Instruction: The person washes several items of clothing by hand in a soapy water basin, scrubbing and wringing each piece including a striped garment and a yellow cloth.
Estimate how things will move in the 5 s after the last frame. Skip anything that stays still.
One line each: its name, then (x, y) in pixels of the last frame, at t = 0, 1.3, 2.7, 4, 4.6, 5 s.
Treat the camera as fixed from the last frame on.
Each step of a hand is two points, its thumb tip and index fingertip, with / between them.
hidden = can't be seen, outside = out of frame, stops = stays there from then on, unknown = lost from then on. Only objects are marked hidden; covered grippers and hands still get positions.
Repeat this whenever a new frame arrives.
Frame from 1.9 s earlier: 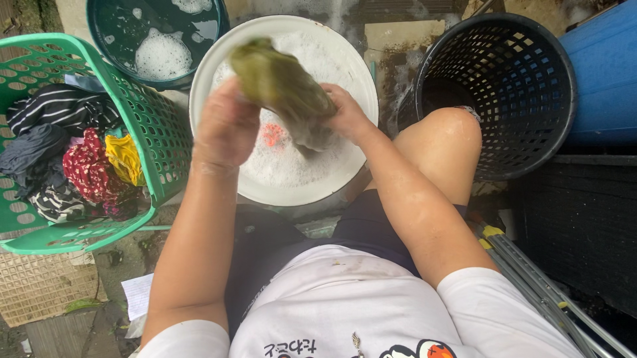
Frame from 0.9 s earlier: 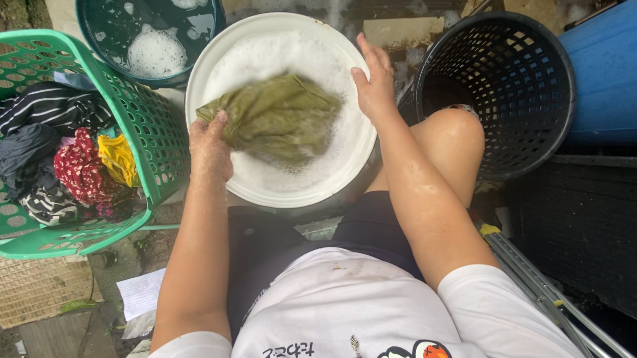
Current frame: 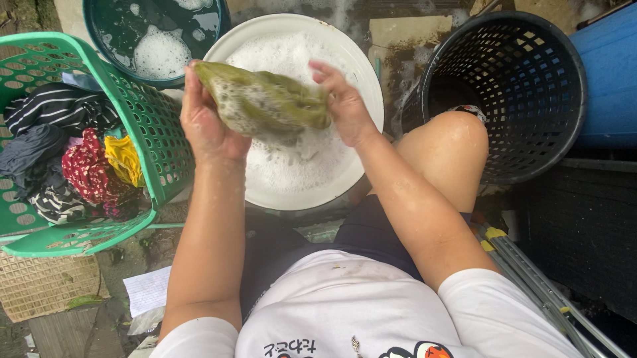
olive green garment: (267, 102) (299, 80) (293, 121) (288, 117) (290, 118) (289, 123)
left hand: (202, 74)/(218, 69) (272, 104)/(276, 107) (259, 149)/(241, 140) (239, 139)/(227, 140) (253, 162)/(236, 146) (249, 163)/(234, 141)
right hand: (310, 103)/(306, 99) (304, 118)/(316, 110) (334, 134)/(339, 102) (374, 93)/(376, 81) (330, 139)/(327, 123) (324, 144)/(326, 126)

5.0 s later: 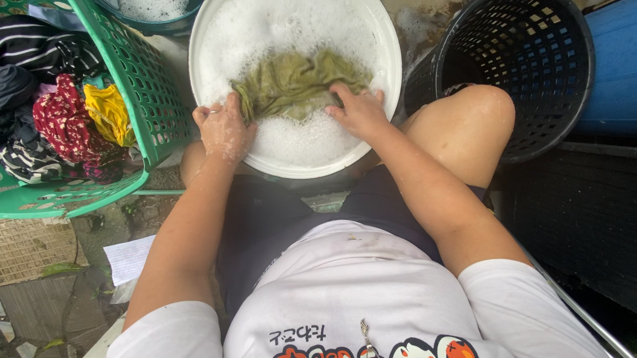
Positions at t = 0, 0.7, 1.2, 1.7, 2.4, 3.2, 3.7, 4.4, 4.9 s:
olive green garment: (296, 85) (304, 95) (273, 73) (295, 85) (297, 83) (314, 83) (314, 70) (306, 70) (314, 81)
left hand: (251, 126)/(235, 100) (219, 98)/(205, 71) (152, 14)/(168, 24) (270, 45)/(296, 43) (289, 95)/(238, 49) (301, 119)/(291, 78) (315, 89)/(316, 48) (270, 53)/(281, 31) (289, 47)/(304, 54)
right hand: (331, 111)/(334, 92) (377, 80)/(384, 83) (347, 101)/(355, 79) (282, 116)/(286, 111) (354, 86)/(352, 60) (321, 98)/(319, 83) (360, 34)/(321, 31) (375, 35)/(326, 37) (336, 61)/(340, 63)

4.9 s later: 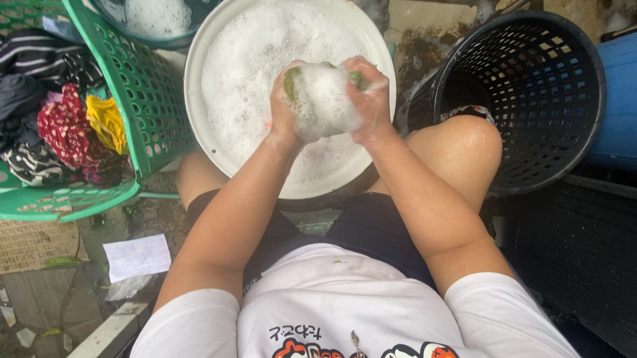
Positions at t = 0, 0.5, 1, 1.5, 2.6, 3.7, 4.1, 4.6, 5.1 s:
olive green garment: (320, 97) (307, 128) (56, 101) stops
light grey garment with orange print: hidden hidden (290, 108) (312, 117) (314, 121) (331, 83) (321, 80) (307, 84) (323, 106)
left hand: (297, 67)/(311, 74) (291, 103)/(300, 105) (194, 84)/(222, 79) (301, 90)/(310, 96) (296, 81)/(299, 86) (257, 92)/(246, 80) (312, 112)/(307, 114) (276, 71)/(291, 62) (300, 69)/(319, 75)
right hand: (341, 83)/(345, 84) (309, 134)/(313, 120) (334, 114)/(349, 67) (313, 112)/(314, 105) (327, 96)/(347, 77) (380, 50)/(388, 39) (338, 116)/(350, 99) (329, 115)/(339, 76) (331, 73)/(340, 80)

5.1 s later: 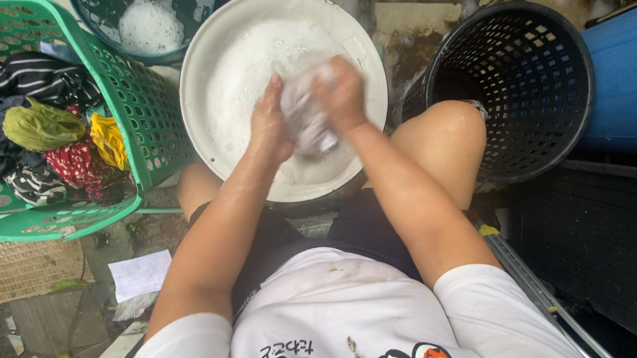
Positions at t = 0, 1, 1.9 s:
light grey garment with orange print: (307, 109) (295, 97) (320, 75)
left hand: (279, 74)/(300, 78) (293, 93)/(283, 84) (274, 148)/(272, 137)
right hand: (311, 76)/(321, 82) (339, 73)/(349, 54) (384, 32)/(372, 20)

